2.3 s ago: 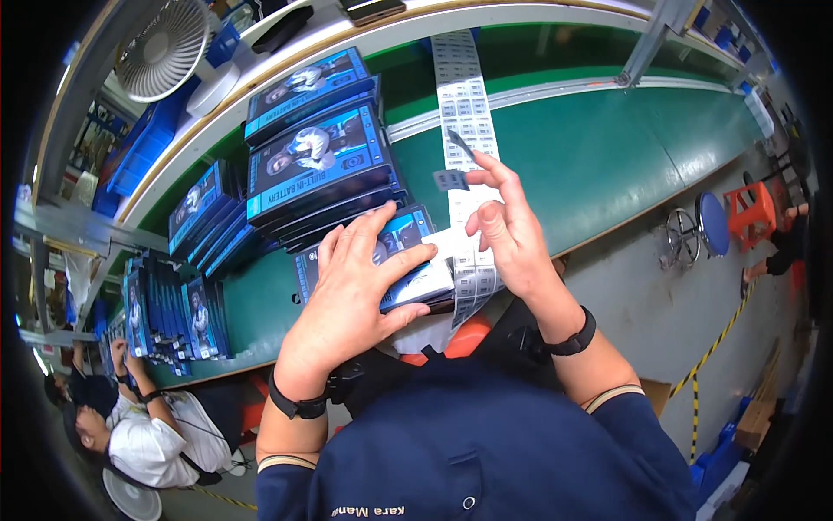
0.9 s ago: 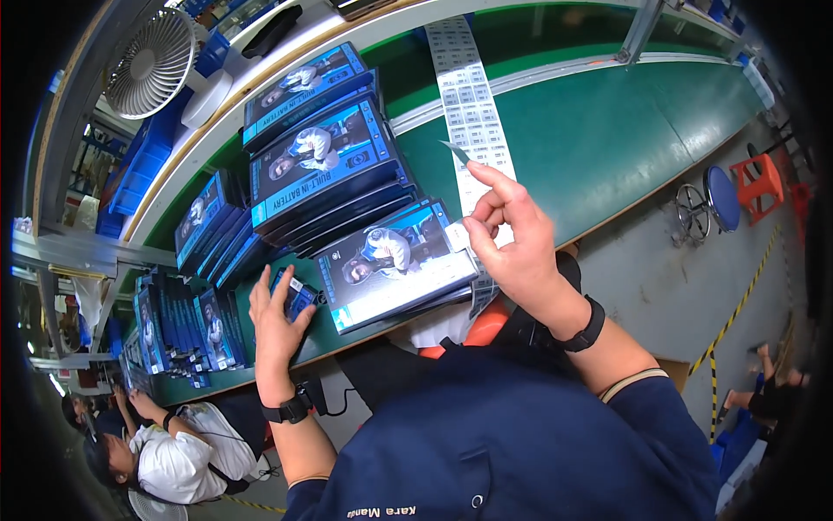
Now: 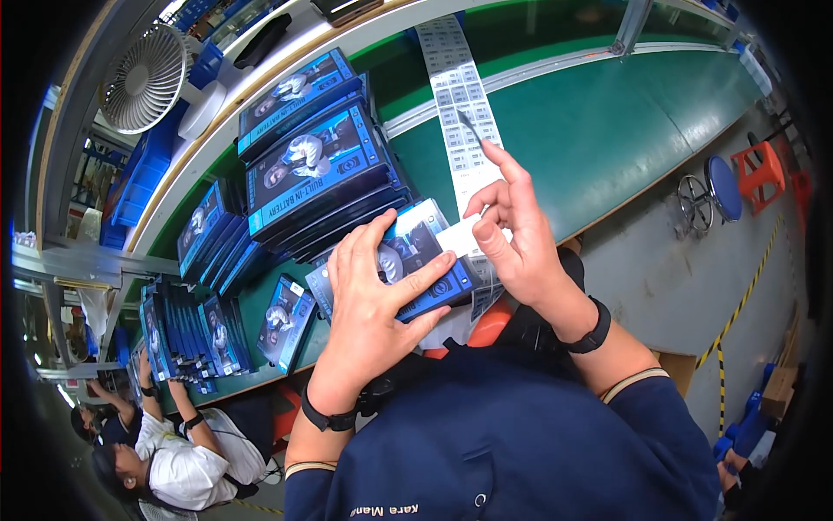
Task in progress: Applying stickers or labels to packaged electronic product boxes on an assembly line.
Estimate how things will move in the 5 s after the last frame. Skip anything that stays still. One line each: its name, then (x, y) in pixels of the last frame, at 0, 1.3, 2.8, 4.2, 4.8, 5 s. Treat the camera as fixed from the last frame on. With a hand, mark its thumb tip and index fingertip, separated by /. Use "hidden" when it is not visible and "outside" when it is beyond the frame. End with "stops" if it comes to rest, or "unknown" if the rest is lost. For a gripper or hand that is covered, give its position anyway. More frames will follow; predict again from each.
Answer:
blue battery box: (397, 267) (282, 308) (281, 327) stops
blue battery box: hidden (386, 261) (417, 271) (270, 332) stops
long white label strip: (467, 137) (467, 137) (467, 137) (527, 165) (533, 133) (508, 131)
small barcode sticker: (458, 236) (284, 295) stops
small barcode sticker: (470, 128) (444, 231) (448, 254) (279, 299) stops
left hand: (435, 313)/(451, 257) (298, 304)/(275, 262) (468, 332)/(451, 279) (514, 294)/(518, 226) (554, 244)/(549, 209) (545, 236)/(541, 221)
right hand: (468, 219)/(487, 149) (453, 213)/(464, 211) (438, 243)/(415, 185) (556, 275)/(551, 235) (578, 234)/(574, 188) (573, 231)/(572, 204)

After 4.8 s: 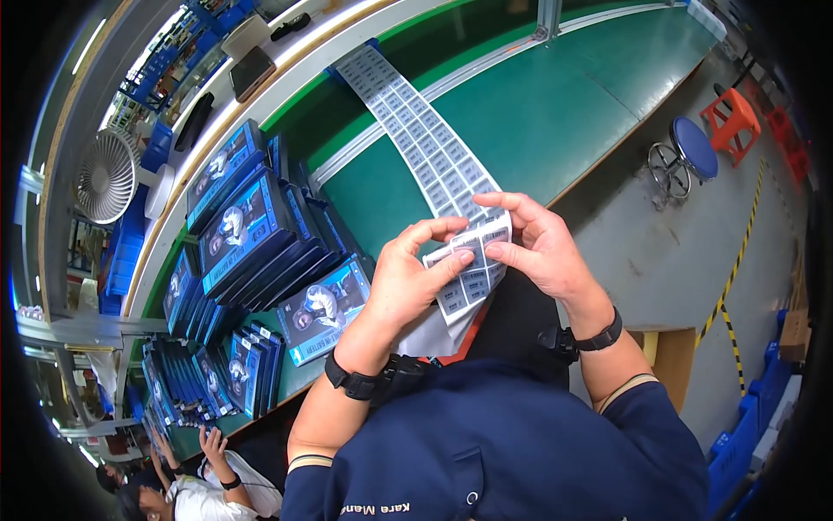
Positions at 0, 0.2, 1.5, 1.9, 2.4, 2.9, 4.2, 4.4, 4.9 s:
long white label strip: (432, 154) (410, 157) (403, 166) (405, 165) (402, 170) (416, 187) (391, 176) stops
small barcode sticker: hidden hidden hidden hidden hidden (456, 245) (368, 285) (370, 284) (376, 286)
small barcode sticker: hidden hidden hidden hidden (443, 222) (453, 180) (361, 233) (361, 233) (378, 227)
small barcode sticker: hidden hidden (441, 188) (466, 226) (432, 184) (444, 159) (354, 228) (354, 229) (362, 221)
left hand: (470, 260)/(461, 225) (465, 252)/(457, 238) (461, 245)/(464, 243) (461, 246)/(464, 255) (475, 261)/(460, 280) (502, 333)/(488, 268) (387, 328)/(357, 279) (388, 328)/(364, 281) (387, 337)/(380, 301)
right hand: (487, 247)/(478, 200) (489, 243)/(483, 215) (479, 244)/(467, 208) (483, 248)/(479, 227) (473, 255)/(447, 193) (474, 223)/(468, 162) (390, 264)/(364, 232) (391, 264)/(365, 233) (391, 266)/(385, 219)

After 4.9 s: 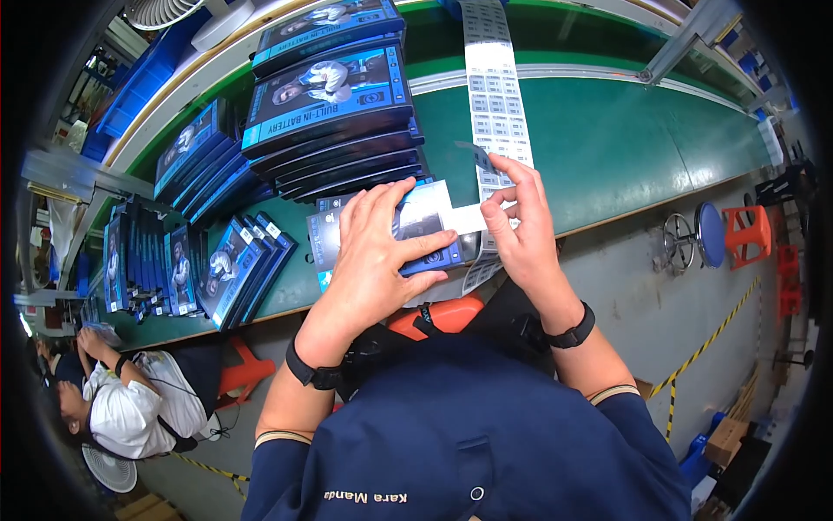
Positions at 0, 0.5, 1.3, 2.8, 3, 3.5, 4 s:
blue battery box: (384, 237) (405, 246) (278, 232) (219, 279) stops
blue battery box: hidden (333, 220) (333, 220) (388, 230) stops
small barcode sticker: (465, 219) (463, 233) (301, 206) (234, 247) stops
small barcode sticker: (483, 160) (445, 171) (462, 164) (456, 212) stops
small barcode sticker: (469, 147) (461, 141) (505, 108) (451, 155) (448, 162) (443, 164) (440, 174)
left hand: (434, 280)/(452, 237) (451, 298)/(465, 249) (324, 276)/(304, 218) (432, 272)/(420, 208) (432, 274)/(420, 209) (434, 271)/(428, 206) (436, 270)/(427, 202)
right hand: (478, 206)/(494, 156) (474, 217)/(490, 152) (484, 203)/(522, 128) (468, 202)/(472, 159) (464, 205)/(466, 163) (462, 203)/(462, 166) (463, 202)/(460, 170)

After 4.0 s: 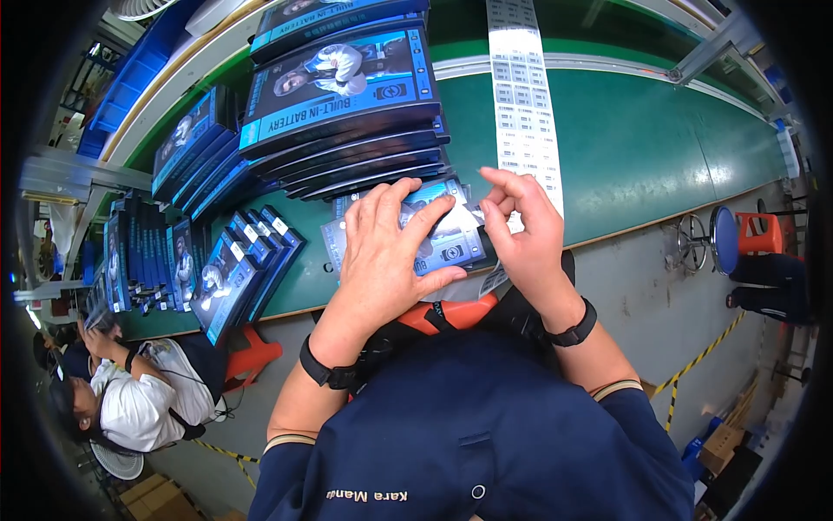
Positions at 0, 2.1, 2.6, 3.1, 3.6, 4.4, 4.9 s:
small barcode sticker: (474, 214) (477, 216) (481, 218) (480, 216) (476, 208) (530, 186) (480, 223)
small barcode sticker: (463, 173) (465, 189) (466, 191) (461, 181) (455, 170) (517, 137) (462, 169)
right hand: (486, 204)/(486, 171) (488, 209)/(484, 183) (492, 210)/(485, 187) (488, 207)/(482, 182) (479, 210)/(469, 186) (532, 186)/(538, 153) (492, 207)/(485, 172)

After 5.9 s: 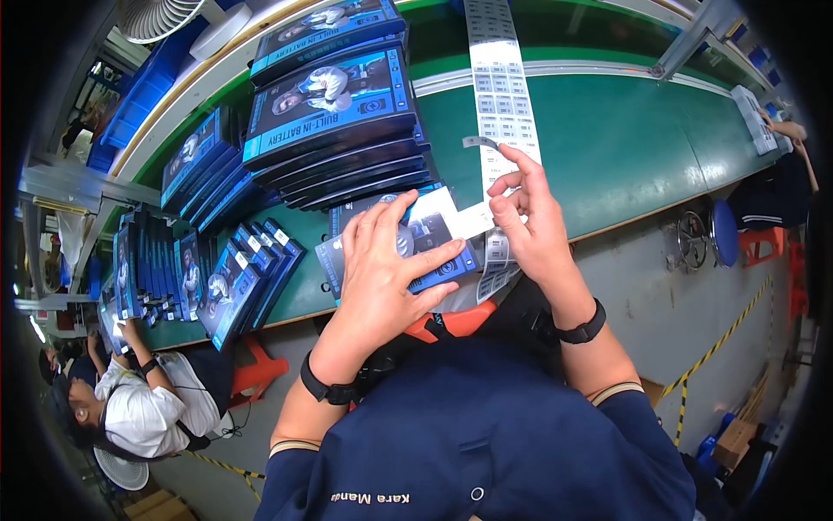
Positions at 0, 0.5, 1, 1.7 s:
blue battery box: (397, 247) (420, 259) (219, 274) (215, 294)
small barcode sticker: (474, 220) (464, 242) (218, 243) (222, 253)
small barcode sticker: (480, 142) (388, 180) (472, 211) (463, 223)
left hand: (443, 289)/(460, 247) (469, 311)/(470, 262) (245, 289)/(217, 252) (407, 263)/(415, 228)
right hand: (486, 200)/(503, 149) (462, 209)/(412, 186) (489, 211)/(492, 194) (475, 213)/(483, 214)

